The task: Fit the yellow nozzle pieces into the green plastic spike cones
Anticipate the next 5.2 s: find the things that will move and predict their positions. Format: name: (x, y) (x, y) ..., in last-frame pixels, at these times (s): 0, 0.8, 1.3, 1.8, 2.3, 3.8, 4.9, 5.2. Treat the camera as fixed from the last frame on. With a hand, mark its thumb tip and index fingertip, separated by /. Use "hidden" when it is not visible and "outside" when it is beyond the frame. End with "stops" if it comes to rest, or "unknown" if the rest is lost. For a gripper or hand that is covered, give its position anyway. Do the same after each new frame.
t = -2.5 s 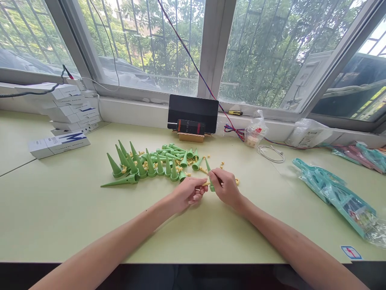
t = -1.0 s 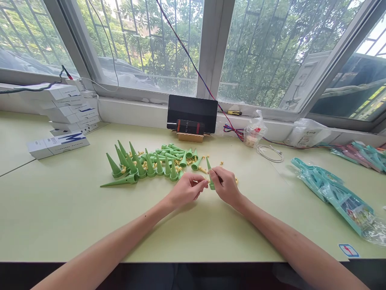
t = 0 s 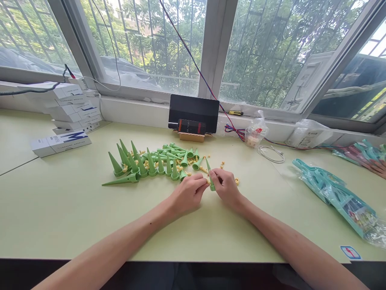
left hand: (206, 184)/(201, 194) (210, 184)/(207, 193) (212, 182)/(208, 195) (209, 183)/(201, 194) (210, 181)/(201, 191) (212, 183)/(205, 188) (212, 184)/(207, 177) (212, 184)/(208, 176)
right hand: (210, 172)/(217, 183) (211, 174)/(215, 185) (211, 174)/(215, 184) (211, 172)/(213, 183) (212, 170)/(217, 182) (209, 174)/(205, 173) stops

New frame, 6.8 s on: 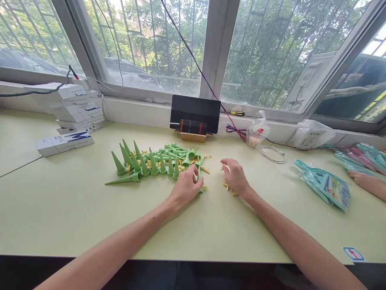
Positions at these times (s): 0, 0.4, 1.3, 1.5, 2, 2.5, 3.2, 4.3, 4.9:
green plastic spike cone: (200, 177) (200, 190) (201, 190) (201, 190) (201, 190) (201, 190) (201, 190) (201, 190) (198, 182)
yellow nozzle piece: (223, 168) (223, 168) (217, 165) (208, 170) (208, 171) (209, 172) (212, 170) stops
left hand: (202, 178)/(199, 178) (200, 173)/(197, 180) (203, 172)/(204, 168) (204, 173)/(205, 172) (206, 172)/(206, 179) (206, 172)/(206, 179) (206, 173)/(205, 182) (205, 172)/(202, 181) (205, 181)/(201, 182)
right hand: (225, 166)/(219, 164) (228, 168)/(219, 168) (220, 167)/(215, 166) (214, 171)/(208, 170) (213, 172)/(208, 171) (212, 171)/(209, 173) (215, 167)/(214, 172) stops

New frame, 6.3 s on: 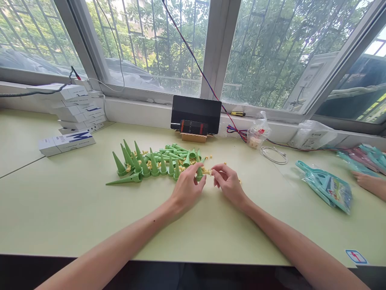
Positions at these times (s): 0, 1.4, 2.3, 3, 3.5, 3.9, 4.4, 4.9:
left hand: (205, 176)/(205, 166) (208, 175)/(205, 170) (206, 173)/(206, 170) (209, 176)/(208, 173) (208, 174)/(207, 172) (207, 174)/(205, 170) (208, 174)/(207, 171) (208, 175)/(208, 173)
right hand: (213, 171)/(212, 172) (210, 175)/(209, 174) (211, 174)/(210, 177) (212, 171)/(214, 184) (210, 173)/(215, 185) (209, 176)/(209, 175) (210, 175)/(211, 180) (211, 172)/(214, 185)

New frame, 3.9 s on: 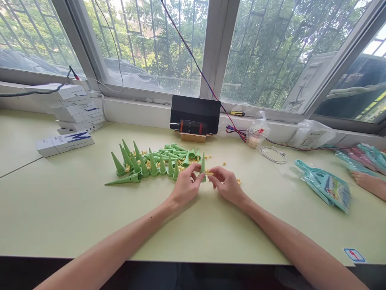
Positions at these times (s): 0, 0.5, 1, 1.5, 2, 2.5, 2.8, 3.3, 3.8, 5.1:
right hand: (209, 176)/(208, 175) (209, 175)/(210, 180) (211, 172)/(213, 185) (211, 171)/(213, 185) (209, 176)/(209, 178) (210, 174)/(211, 181) (211, 173)/(212, 182) (212, 171)/(215, 185) (209, 175)/(210, 175) (211, 173)/(214, 183)

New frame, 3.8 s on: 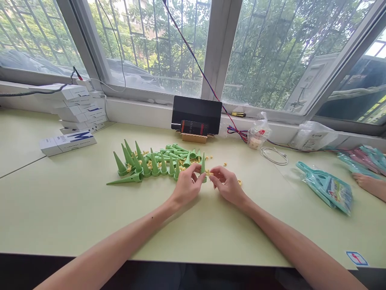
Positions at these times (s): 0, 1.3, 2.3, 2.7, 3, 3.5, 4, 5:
green plastic spike cone: (203, 168) (204, 170) (207, 170) (206, 173) (207, 178) (204, 173) (203, 176) (202, 178)
left hand: (207, 173)/(205, 172) (208, 175)/(207, 174) (209, 177)/(208, 173) (210, 179)/(207, 175) (210, 180)/(215, 180) (210, 176)/(209, 176) (207, 172)/(201, 182) (209, 171)/(204, 180)
right hand: (210, 175)/(211, 175) (212, 174)/(215, 183) (213, 171)/(220, 185) (213, 172)/(221, 185) (212, 171)/(221, 184) (212, 171)/(216, 185) (208, 180)/(210, 186) (207, 181)/(208, 186)

